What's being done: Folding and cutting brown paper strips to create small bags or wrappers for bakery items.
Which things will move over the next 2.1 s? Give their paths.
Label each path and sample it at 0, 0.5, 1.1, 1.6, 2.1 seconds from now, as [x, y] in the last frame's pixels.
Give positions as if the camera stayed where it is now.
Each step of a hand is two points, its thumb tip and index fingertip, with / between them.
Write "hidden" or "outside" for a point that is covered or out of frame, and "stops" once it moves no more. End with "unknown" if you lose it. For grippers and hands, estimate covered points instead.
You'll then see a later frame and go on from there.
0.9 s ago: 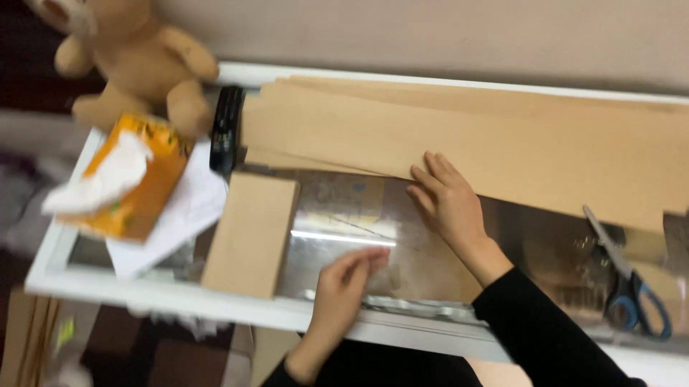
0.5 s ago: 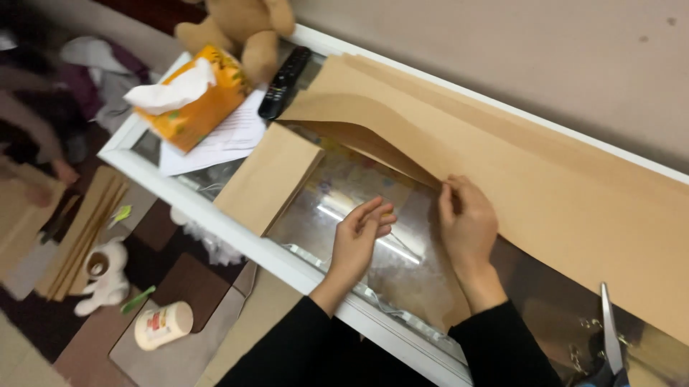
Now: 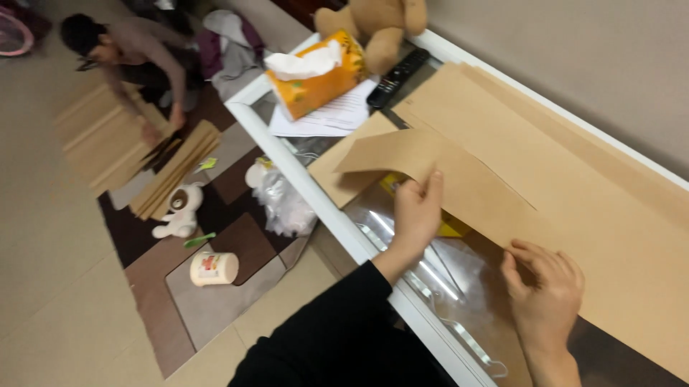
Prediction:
long brown paper strip: [522, 224] [495, 253] [375, 240] [383, 226] [503, 301]
left hand: [437, 171]/[428, 201] [365, 175]/[366, 193] [218, 164]/[217, 155] [250, 126]/[250, 105] [534, 356]/[596, 338]
right hand: [508, 255]/[508, 255] [459, 271]/[460, 269] [465, 329]/[463, 305] outside/[619, 362] outside

